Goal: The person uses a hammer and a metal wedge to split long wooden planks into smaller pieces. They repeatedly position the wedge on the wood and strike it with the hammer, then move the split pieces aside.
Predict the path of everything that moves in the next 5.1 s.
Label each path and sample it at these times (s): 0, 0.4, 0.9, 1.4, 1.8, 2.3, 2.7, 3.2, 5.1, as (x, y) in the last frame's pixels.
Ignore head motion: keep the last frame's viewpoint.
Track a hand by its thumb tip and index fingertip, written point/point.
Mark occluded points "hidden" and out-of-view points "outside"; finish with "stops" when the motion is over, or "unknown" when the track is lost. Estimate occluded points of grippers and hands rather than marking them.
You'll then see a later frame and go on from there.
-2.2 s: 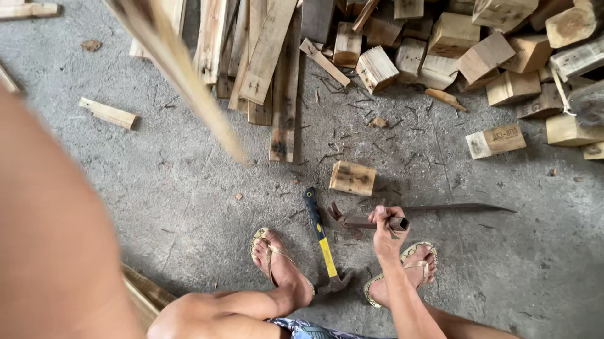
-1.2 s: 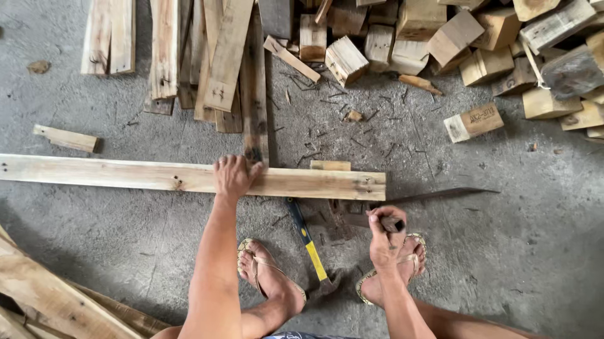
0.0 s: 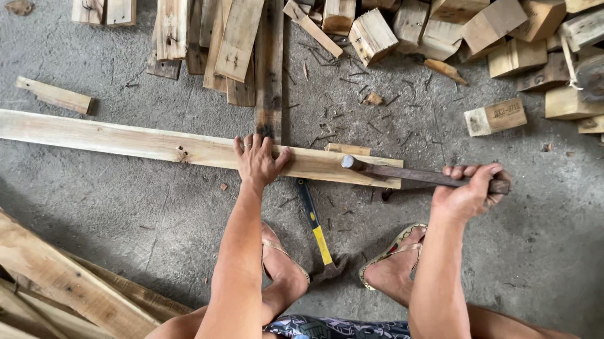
long pale plank with a dark knot: (184, 148) (185, 148) (184, 147) (195, 150) (195, 150) (195, 150) (190, 147) (185, 145) (202, 112)
rusty metal claw hammer: (411, 174) (417, 171) (323, 170) (317, 202) (332, 215) (377, 208) (422, 171) (364, 164) hidden
left hand: (288, 148)/(269, 145) (288, 148)/(270, 145) (281, 148)/(270, 145) (344, 142)/(337, 143) (344, 156)/(348, 150) (287, 120)/(269, 104) (278, 134)/(264, 121) (271, 135)/(263, 131) (217, 98)/(220, 109)
right hand: (500, 168)/(491, 175) (499, 154)/(492, 163) (271, 172)/(274, 174) (283, 261)/(288, 244) (312, 285)/(306, 263) (407, 216)/(394, 208) (494, 150)/(479, 164) (362, 136)/(365, 141) unknown

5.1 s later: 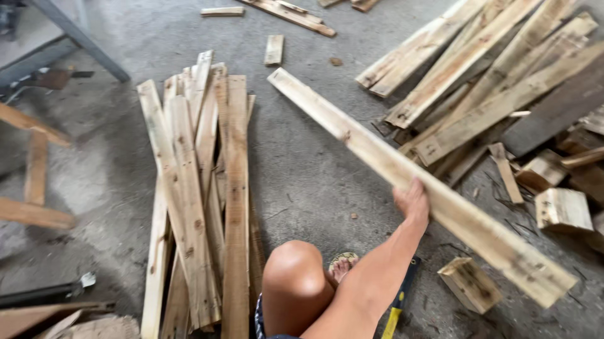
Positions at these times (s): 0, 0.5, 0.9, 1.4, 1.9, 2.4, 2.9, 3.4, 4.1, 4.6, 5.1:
long pale plank with a dark knot: (396, 169) (256, 85) (201, 203) (201, 156) (201, 156) (201, 156) (201, 156) (201, 156) (201, 156) hidden hidden
long pale yellowish plank with nails: (514, 102) (514, 102) (514, 102) (514, 102) (514, 102) (525, 79) (487, 106) (402, 104) (385, 138) (403, 150) (414, 151)
left hand: (415, 168)/(407, 176) (255, 71)/(253, 85) (209, 249)/(170, 243) (247, 255)/(249, 233) (394, 172)/(389, 161) (446, 150)/(436, 142) (383, 179)/(388, 172) (307, 218)/(313, 205) (435, 265)/(435, 263) (476, 283)/(475, 278) (415, 239)/(450, 217)

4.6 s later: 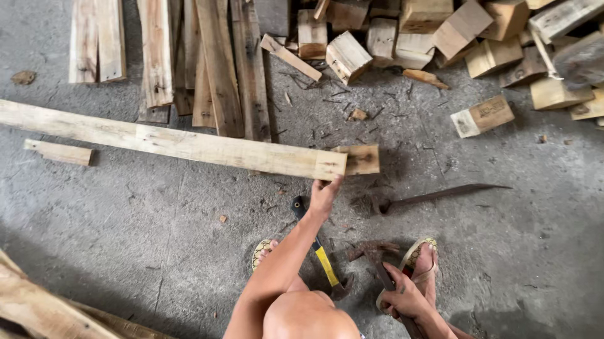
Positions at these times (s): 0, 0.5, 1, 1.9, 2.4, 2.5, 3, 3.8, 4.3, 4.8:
long pale yellowish plank with nails: (165, 142) (168, 141) (159, 136) (173, 145) (182, 154) (181, 156) (176, 159) stops
rusty metal claw hammer: (387, 280) (357, 263) (340, 262) (340, 262) (341, 264) (343, 260) (372, 222) (377, 212) (363, 196) (371, 196)
left hand: (341, 169)/(338, 164) (279, 178)/(283, 137) (257, 175)/(266, 131) (270, 184)/(283, 146) (289, 181)/(299, 143) (290, 182)/(298, 143) (285, 183)/(298, 145) (284, 179)/(297, 147) stops
right hand: (383, 297)/(383, 265) (361, 283)/(356, 252) (368, 177)/(371, 135) (345, 200)/(391, 169) (335, 275)/(346, 258) (341, 273)/(349, 257) (366, 236)/(368, 233) (359, 208)/(366, 208) (352, 205)/(360, 205) (358, 203)/(366, 197)

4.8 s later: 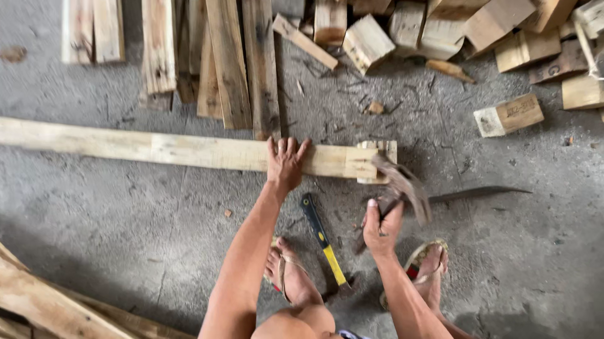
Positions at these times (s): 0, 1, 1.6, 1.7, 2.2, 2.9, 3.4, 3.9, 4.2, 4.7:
rusty metal claw hammer: (389, 200) (380, 193) (375, 184) (382, 189) (377, 213) (392, 211) (414, 208) (388, 196) (394, 185) (387, 192)
right hand: (370, 202)/(379, 196) (366, 196)/(380, 189) (368, 191)/(379, 188) (369, 191)/(381, 185) (379, 213)/(382, 194) (391, 217)/(392, 193) (409, 217)/(405, 215) (382, 199)/(388, 178) (390, 192)/(394, 181) (387, 193)/(390, 182)

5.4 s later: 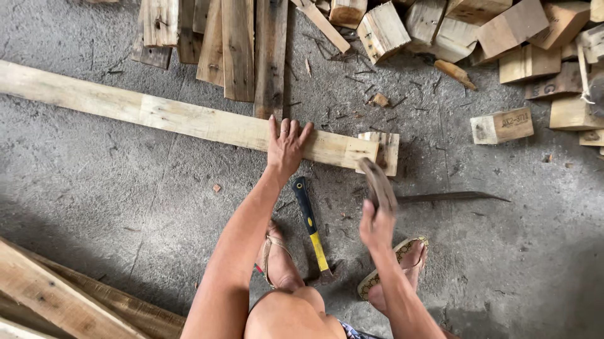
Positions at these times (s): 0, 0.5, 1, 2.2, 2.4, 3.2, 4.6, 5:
long pale yellowish plank with nails: (170, 115) (171, 115) (174, 115) (198, 123) (205, 124) (209, 144) stops
rusty metal claw hammer: (379, 200) (386, 192) (379, 189) (360, 258) stops
flat metal pry bar: (444, 196) (444, 196) (444, 196) (444, 196) (443, 199) (518, 180) (325, 173) (454, 170)
left hand: (293, 151)/(312, 120) (294, 148)/(311, 117) (293, 151)/(311, 119) (290, 150)/(272, 108) (274, 152)/(273, 108) (292, 168)/(297, 122) (294, 146)/(291, 118) (277, 155)/(293, 119)
right hand: (375, 208)/(375, 197) (376, 193)/(385, 173) (371, 196)/(376, 188) (410, 194)/(430, 199) (434, 186)/(453, 203) (467, 179)/(487, 170) (277, 177)/(278, 170) (485, 139)/(457, 144)

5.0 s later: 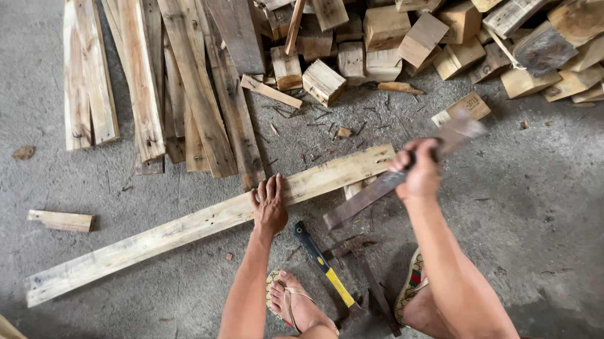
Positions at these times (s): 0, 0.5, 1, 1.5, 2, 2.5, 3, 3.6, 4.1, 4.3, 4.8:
long pale yellowish plank with nails: (217, 218) (216, 219) (217, 220) (212, 221) (214, 219) (216, 220) (224, 212) (220, 220) (218, 227) (244, 211) (351, 189)
flat metal pry bar: (401, 174) (431, 130) (329, 172) (369, 150) (455, 129) (326, 189) (386, 152) (482, 194) (511, 216) (522, 213) (452, 227)
left hand: (275, 209)/(277, 174) (274, 211)/(276, 175) (279, 206)/(275, 176) (278, 206)/(276, 174) (274, 208)/(278, 174) (289, 206)/(276, 177) (286, 201)/(278, 169) (199, 249)/(171, 226) (199, 230)/(195, 224) (215, 214)/(214, 211) (305, 195)/(297, 181)
right hand: (432, 136)/(412, 148) (449, 107)/(433, 114) (319, 173)/(316, 173) (370, 122)/(366, 139) (480, 106)/(461, 121) (312, 184)/(314, 182) (382, 139)/(381, 143) (534, 164)/(511, 178) (576, 201)/(546, 202) (572, 180)/(560, 189) (399, 237)/(406, 212)

